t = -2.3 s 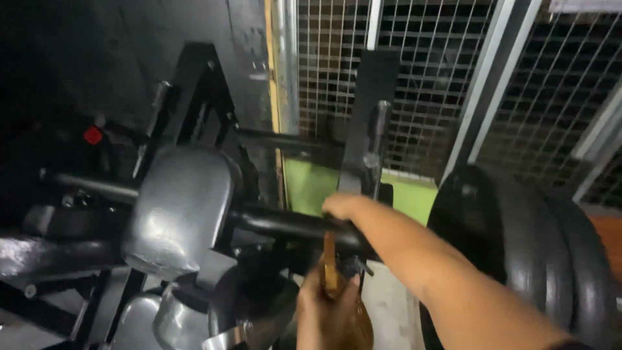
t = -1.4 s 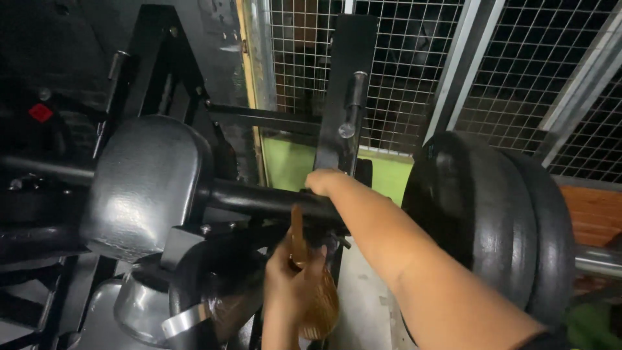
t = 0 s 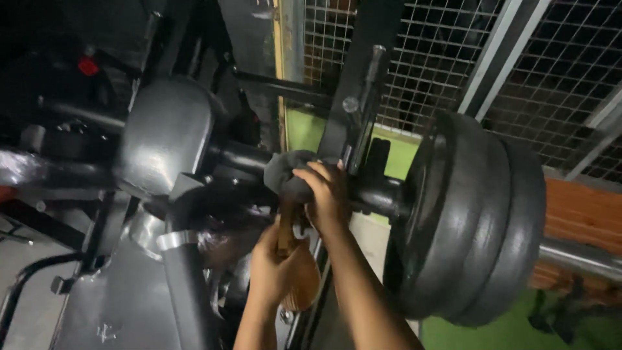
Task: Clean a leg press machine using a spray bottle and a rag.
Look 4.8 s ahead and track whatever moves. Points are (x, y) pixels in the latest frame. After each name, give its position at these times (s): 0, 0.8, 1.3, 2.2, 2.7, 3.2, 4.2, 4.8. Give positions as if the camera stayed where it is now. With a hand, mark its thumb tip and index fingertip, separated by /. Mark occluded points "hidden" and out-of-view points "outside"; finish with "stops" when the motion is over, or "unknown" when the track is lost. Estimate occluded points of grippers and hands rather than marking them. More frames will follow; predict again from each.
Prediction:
amber spray bottle: (294, 258) (294, 263) (301, 273) (294, 285) (274, 329) outside outside (269, 335)
dark gray rag: (292, 175) (331, 194) (335, 224) (327, 252) (301, 252) (303, 271) (309, 276) (333, 269)
left hand: (304, 244)/(292, 221) (303, 246)/(291, 223) (309, 258)/(292, 227) (304, 268)/(290, 239) (283, 315)/(271, 281) (300, 336)/(284, 304) outside/(273, 330) (278, 336)/(274, 305)
right hand: (307, 193)/(298, 173) (328, 233)/(334, 206) (335, 232)/(341, 216) (311, 282)/(312, 260) (313, 263)/(308, 256) (311, 279)/(302, 263) (321, 289)/(314, 270) (350, 282)/(349, 264)

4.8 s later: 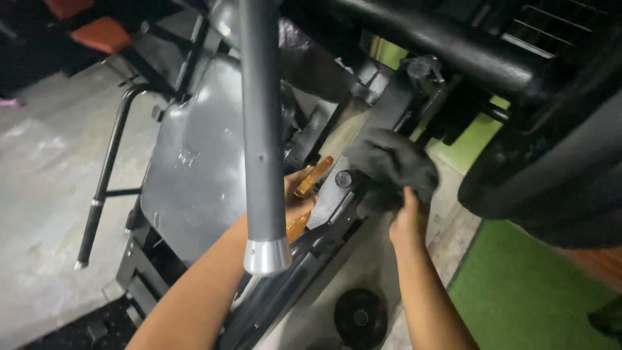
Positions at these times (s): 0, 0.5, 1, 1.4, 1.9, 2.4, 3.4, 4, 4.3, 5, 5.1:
amber spray bottle: (304, 199) (303, 179) (321, 162) (282, 198) (287, 198) (239, 270) (235, 270) (209, 284) (208, 287) (203, 280) (202, 281)
dark gray rag: (391, 170) (390, 215) (388, 177) (370, 131) (367, 126) (369, 143) (310, 210) (332, 200) (323, 170) (328, 156) (332, 155)
left hand: (312, 202)/(317, 174) (318, 168)/(319, 157) (335, 157)/(337, 140) (295, 198)/(304, 167) (282, 217)/(292, 182) (277, 242)/(275, 223) (246, 259)/(247, 224) (222, 277)/(221, 238) (220, 280)/(221, 240) (212, 276)/(217, 241) (212, 278)/(216, 242)
right hand: (406, 188)/(411, 171) (409, 223)/(401, 210) (390, 185)/(406, 172) (359, 150)/(354, 127) (364, 130)/(359, 117) (377, 145)/(367, 125) (322, 220)/(325, 201) (313, 215)/(309, 215) (324, 177)/(330, 169) (326, 163)/(332, 148) (325, 172)/(330, 155)

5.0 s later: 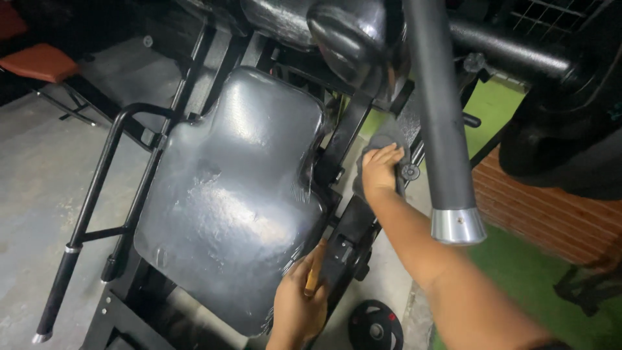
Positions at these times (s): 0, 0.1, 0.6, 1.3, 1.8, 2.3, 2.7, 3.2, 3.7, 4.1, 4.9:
amber spray bottle: (313, 287) (311, 288) (299, 320) (316, 313) (314, 314) (311, 309) (310, 308) (308, 312) (306, 318) (296, 329) outside
dark gray rag: (377, 156) (378, 155) (382, 200) (376, 219) (370, 232) (373, 177) (378, 203) (391, 202) (371, 236) (346, 278) (345, 305)
left hand: (321, 281)/(319, 244) (321, 283)/(318, 246) (307, 312)/(304, 274) (328, 310)/(322, 274) (329, 305)/(318, 273) (325, 299)/(319, 264) (323, 302)/(319, 256) (320, 309)/(320, 264) (314, 318)/(321, 272) (310, 325)/(310, 280) outside/(314, 302)
right hand: (376, 162)/(381, 148) (372, 172)/(375, 156) (396, 190)/(393, 161) (382, 207)/(390, 199) (382, 221)/(389, 203) (373, 190)/(359, 179) (380, 213)/(366, 210) (394, 208)/(379, 195) (380, 268)/(376, 239) (344, 318)/(342, 274) outside/(338, 308)

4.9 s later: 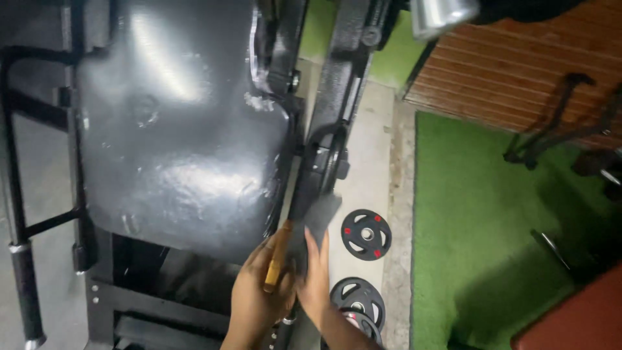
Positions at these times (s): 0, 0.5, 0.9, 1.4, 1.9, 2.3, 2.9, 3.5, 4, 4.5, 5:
amber spray bottle: (276, 277) (292, 311) (321, 312) (342, 287) (382, 258) (374, 206) (379, 276) (364, 288) (357, 291) (353, 298) (350, 326)
dark gray rag: (313, 226) (355, 167) (344, 172) (358, 130) (386, 202) (398, 233) (351, 145) (355, 141) (363, 150) (352, 158) (363, 177)
left hand: (289, 269)/(279, 227) (307, 299)/(295, 267) (335, 305)/(325, 266) (352, 274)/(336, 251) (391, 243)/(373, 220) (377, 174)/(364, 166) (378, 255)/(358, 239) (360, 270)/(335, 255) (355, 274)/(327, 260) (350, 279)/(325, 264) (349, 308)/(325, 293)
right hand: (300, 272)/(307, 229) (356, 172)/(344, 143) (357, 209)/(344, 181) (354, 142)/(360, 109) (363, 269)/(347, 252) (404, 233)/(404, 222) (331, 156)/(328, 140) (322, 152)/(319, 144) (335, 161)/(327, 158) (321, 200)/(308, 186) (336, 200)/(333, 192)

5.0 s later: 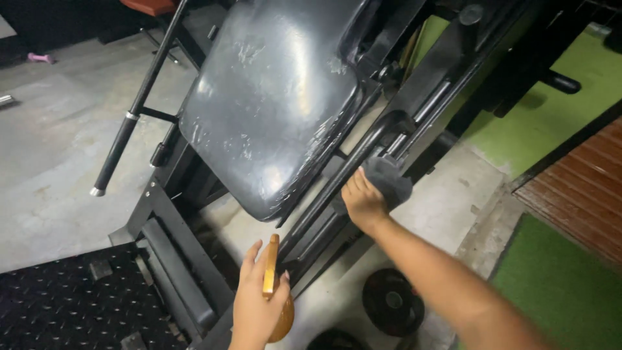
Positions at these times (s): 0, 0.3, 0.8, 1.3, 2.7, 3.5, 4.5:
amber spray bottle: (275, 292) (263, 314) (262, 328) (268, 328) (367, 263) (388, 232) (345, 246)
dark gray rag: (384, 185) (322, 235) (360, 183) (328, 217) hidden (397, 195) (478, 92)
left hand: (285, 275)/(271, 244) (279, 306)/(263, 272) (276, 322)/(262, 283) (281, 322)/(268, 286) (376, 261)/(372, 232) (393, 230)/(381, 203) (349, 247)/(334, 211)
right hand: (346, 194)/(347, 186) (294, 242)/(293, 237) (332, 175)/(338, 165) (315, 233)/(313, 228) (350, 254)/(360, 250) (406, 201)/(402, 189) (461, 108)/(454, 101)

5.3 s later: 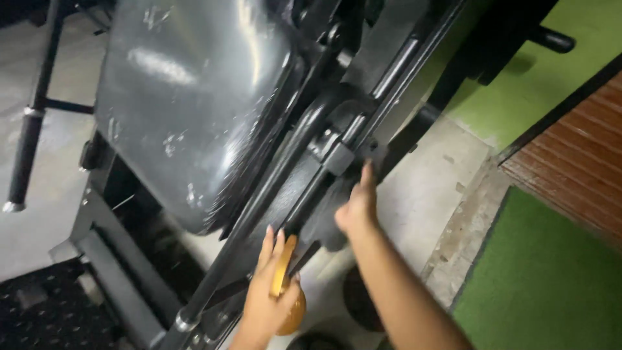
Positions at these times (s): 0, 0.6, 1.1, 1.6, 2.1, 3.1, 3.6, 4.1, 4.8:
amber spray bottle: (286, 290) outside outside outside outside outside outside outside outside
dark gray rag: (340, 204) (230, 337) (322, 219) (218, 340) (266, 237) (235, 225) (235, 227) (229, 281) (219, 257)
left hand: (296, 280)/(284, 235) outside outside/(189, 347) outside outside outside/(100, 343) outside/(125, 343) outside/(108, 347) outside
right hand: (370, 164)/(355, 163) (270, 297)/(240, 286) (325, 208)/(309, 190) (242, 310)/(224, 303) (237, 227)/(255, 206) (202, 249)/(199, 245) (236, 267)/(203, 252) (223, 320)/(220, 284) (191, 289)/(199, 247)

